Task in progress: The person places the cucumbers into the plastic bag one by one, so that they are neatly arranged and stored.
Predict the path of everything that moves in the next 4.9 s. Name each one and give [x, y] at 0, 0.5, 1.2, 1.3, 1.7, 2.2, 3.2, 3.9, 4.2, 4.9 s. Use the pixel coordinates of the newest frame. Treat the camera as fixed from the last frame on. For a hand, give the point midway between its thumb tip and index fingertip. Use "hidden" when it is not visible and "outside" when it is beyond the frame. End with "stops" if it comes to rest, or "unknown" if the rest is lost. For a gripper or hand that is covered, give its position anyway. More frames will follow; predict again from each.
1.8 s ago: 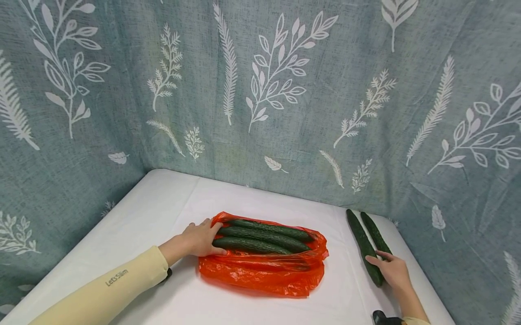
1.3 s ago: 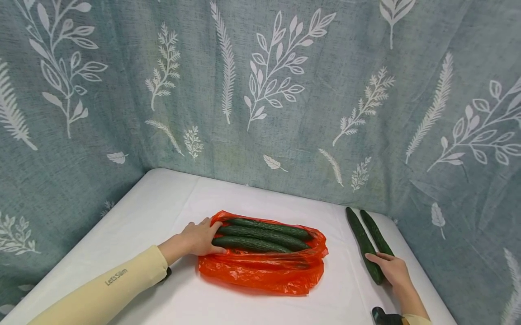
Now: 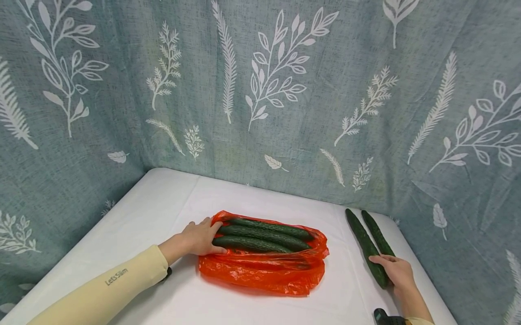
long dark green cucumber: [367, 247] [363, 243] [358, 237] [356, 235] [346, 229] [333, 220] [294, 222] [277, 229] [273, 227] [268, 226]

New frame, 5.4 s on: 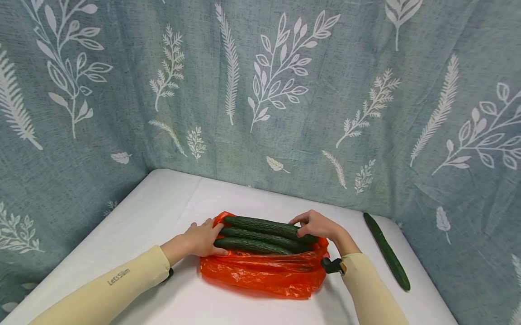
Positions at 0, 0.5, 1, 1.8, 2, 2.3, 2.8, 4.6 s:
right hand: [298, 227] [304, 223] [324, 220] [355, 223] [365, 224] [376, 227] [393, 235] [395, 256]

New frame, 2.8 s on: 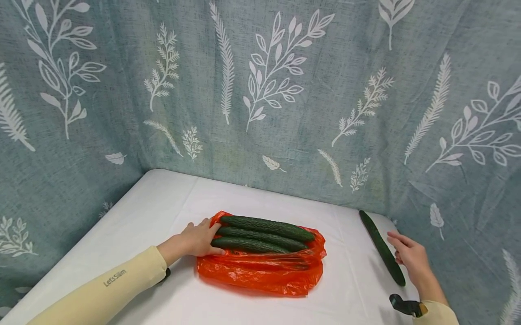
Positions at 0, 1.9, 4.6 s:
slender dark green cucumber: [383, 247] [383, 248] [370, 230]
right hand: [388, 232] [390, 253] [383, 234]

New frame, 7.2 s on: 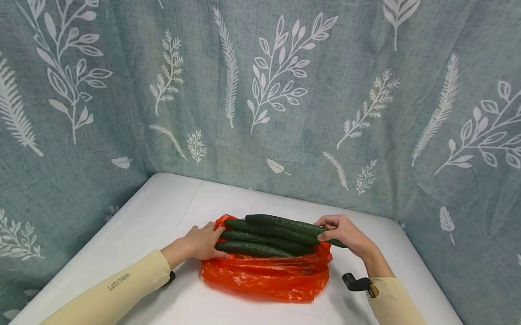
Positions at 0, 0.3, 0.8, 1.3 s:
slender dark green cucumber: [296, 227] [285, 233] [271, 238] hidden
right hand: [320, 229] [309, 233] [296, 236] unknown

